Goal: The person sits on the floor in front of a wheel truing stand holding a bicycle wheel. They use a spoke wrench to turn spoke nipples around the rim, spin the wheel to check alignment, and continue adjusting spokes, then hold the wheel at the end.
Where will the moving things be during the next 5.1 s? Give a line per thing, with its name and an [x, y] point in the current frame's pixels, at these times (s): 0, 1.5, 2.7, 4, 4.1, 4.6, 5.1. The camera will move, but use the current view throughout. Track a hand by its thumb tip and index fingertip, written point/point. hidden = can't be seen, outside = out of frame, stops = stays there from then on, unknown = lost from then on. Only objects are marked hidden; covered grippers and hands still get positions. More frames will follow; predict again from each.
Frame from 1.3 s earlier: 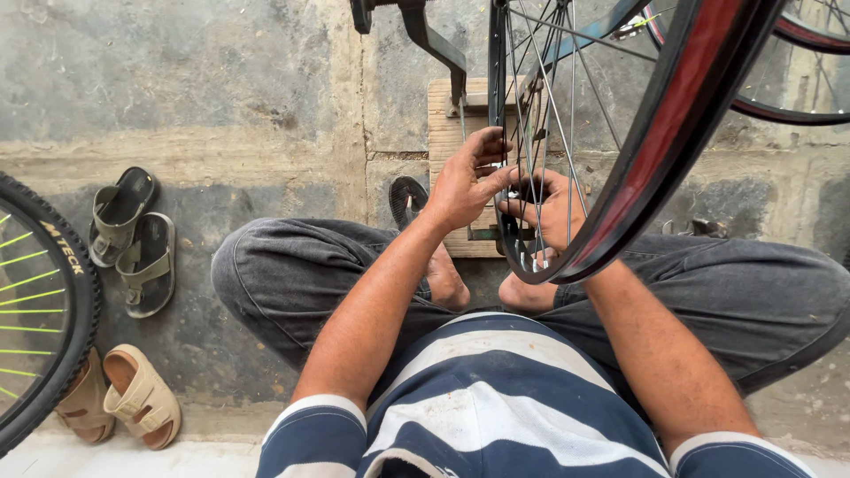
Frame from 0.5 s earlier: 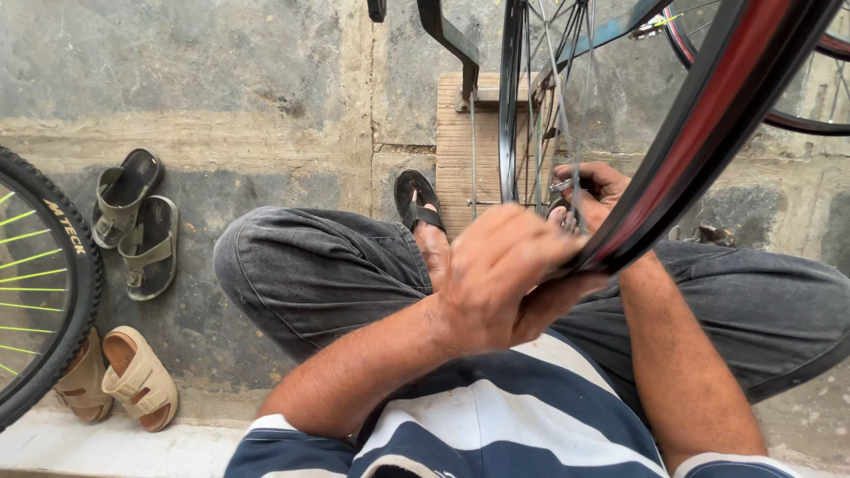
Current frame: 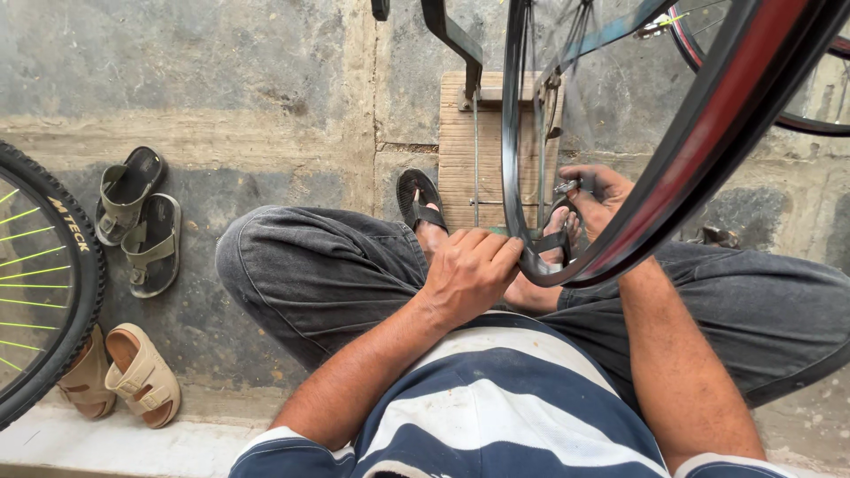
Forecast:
black bicycle wheel with red rim tape: [618, 113] [636, 116] [625, 105] stops
left hand: [514, 263]/[514, 249] [616, 79]/[653, 16] [475, 194]/[472, 191] [525, 268]/[523, 245] [526, 265]/[523, 242] [521, 264]/[522, 242] [527, 271]/[527, 248]

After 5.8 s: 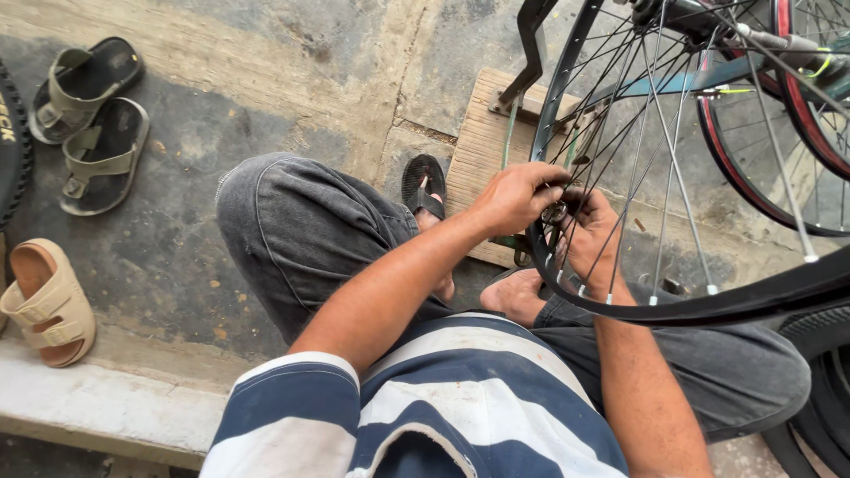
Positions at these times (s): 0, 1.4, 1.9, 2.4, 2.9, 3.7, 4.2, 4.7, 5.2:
black bicycle wheel with red rim tape: [677, 119] [665, 159] [637, 162] [660, 159] [667, 161] [656, 158] [670, 153] [654, 161] [658, 161]
round metal spoke wrench: [555, 212] [531, 212] [556, 209] [541, 220] [533, 219] [561, 208] [583, 209] stops
left hand: [561, 190]/[568, 174] [542, 184]/[535, 148] [550, 197]/[544, 131] [552, 198]/[550, 131] [552, 196]/[551, 130] [560, 179]/[546, 112] [567, 312]/[574, 285] [526, 286]/[538, 263] [527, 288]/[536, 264]
right hand: [558, 209]/[563, 195] [534, 213]/[529, 198] [560, 209]/[558, 190] [537, 230]/[537, 210] [527, 230]/[527, 213] [563, 220]/[570, 204] [584, 211]/[589, 193] stops

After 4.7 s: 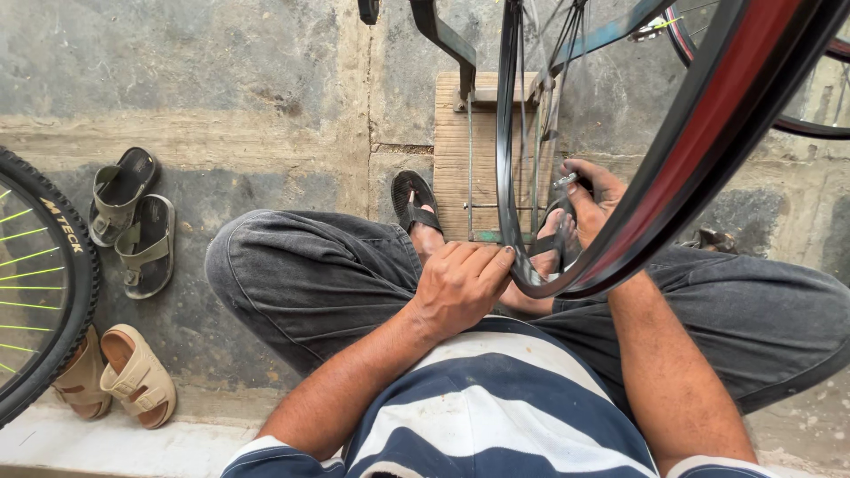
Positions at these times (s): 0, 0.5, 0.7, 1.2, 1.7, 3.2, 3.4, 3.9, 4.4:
black bicycle wheel with red rim tape: [611, 113] [616, 112] [616, 112] [617, 115] [616, 114] [614, 117] [614, 117] [612, 101] [616, 65]
round metal spoke wrench: [566, 181] [565, 181] [565, 181] [565, 181] [562, 183] [562, 181] [560, 183] [528, 194] [527, 192]
left hand: [508, 274]/[511, 248] [510, 275]/[510, 250] [510, 276]/[511, 252] [542, 307]/[523, 276] [511, 273]/[509, 254] [513, 282]/[512, 258] [511, 278]/[513, 256] [514, 283]/[515, 261] [514, 287]/[515, 263]
right hand: [569, 183]/[568, 164] [568, 182]/[565, 166] [566, 182]/[564, 167] [567, 184]/[563, 168] [566, 181]/[563, 164] [564, 184]/[561, 169] [565, 184]/[560, 167] [538, 193]/[529, 180] [524, 195]/[524, 184]

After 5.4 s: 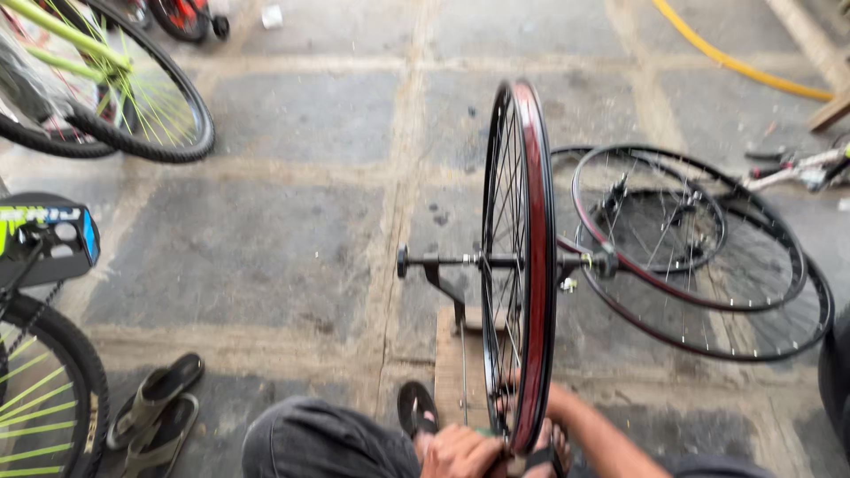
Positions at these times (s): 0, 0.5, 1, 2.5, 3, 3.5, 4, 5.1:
black bicycle wheel with red rim tape: [518, 263] [532, 311] [539, 332] [538, 336] [546, 344] stops
round metal spoke wrench: [502, 407] [498, 407] [498, 407] [510, 393] [530, 410] stops
left hand: [507, 461]/[499, 445] outside/[495, 461] outside/[493, 463] outside/[493, 463] outside/[487, 461] stops
right hand: [491, 410]/[492, 393] [499, 410]/[494, 396] [498, 407]/[494, 400] [512, 395]/[511, 383] [533, 406]/[533, 395] [533, 406]/[532, 397] stops

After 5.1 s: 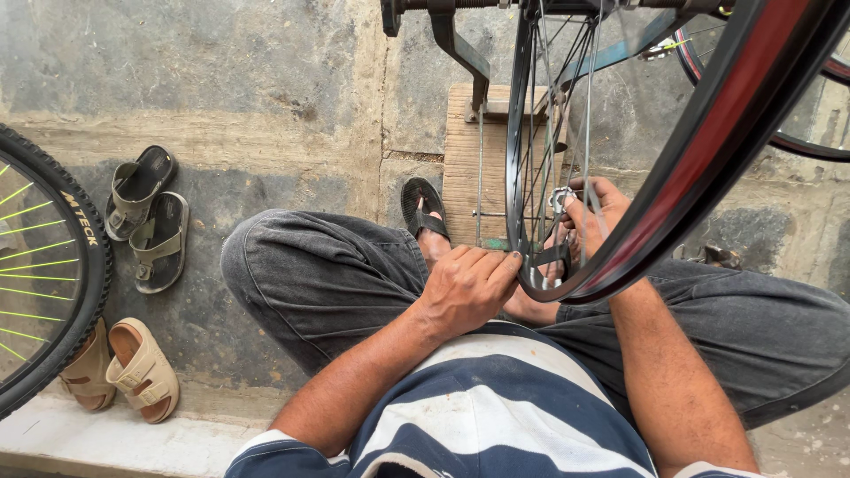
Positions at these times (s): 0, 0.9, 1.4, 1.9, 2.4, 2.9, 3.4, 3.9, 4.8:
black bicycle wheel with red rim tape: [624, 119] outside outside outside outside outside outside outside [632, 50]
round metal spoke wrench: [562, 199] hidden hidden hidden hidden hidden hidden hidden [497, 220]
left hand: [517, 278]/[519, 254] [487, 220]/[481, 202] [484, 177]/[478, 168] [493, 159]/[488, 159] [477, 171]/[474, 176] [478, 169]/[475, 177] [469, 149]/[458, 151] outside [459, 170]/[458, 184]
right hand: [568, 197]/[569, 186] [562, 193]/[569, 178] [554, 165]/[546, 182] [546, 180]/[544, 180] [543, 182]/[544, 184] [545, 183]/[546, 179] [605, 45]/[615, 20] outside outside

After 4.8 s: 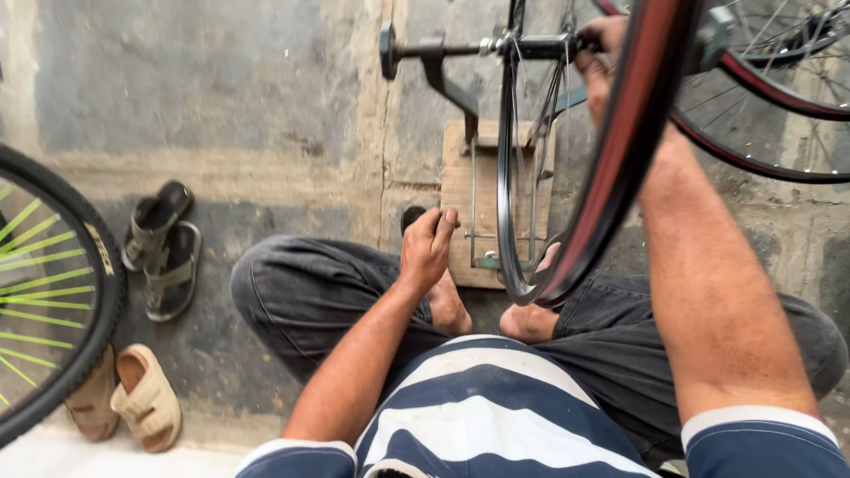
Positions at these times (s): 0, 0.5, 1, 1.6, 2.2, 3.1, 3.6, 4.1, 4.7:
black bicycle wheel with red rim tape: [591, 113] [597, 133] [599, 115] [575, 19] [555, 12] stops
left hand: [452, 212]/[452, 224] [458, 214]/[457, 226] [497, 254]/[469, 203] [588, 208]/[552, 147] [427, 2]/outside [407, 9]/[387, 25] stops
right hand: [581, 54]/[585, 44] [588, 60]/[584, 43] [584, 74]/[590, 42] outside outside/[655, 3] outside/[652, 3] outside outside outside

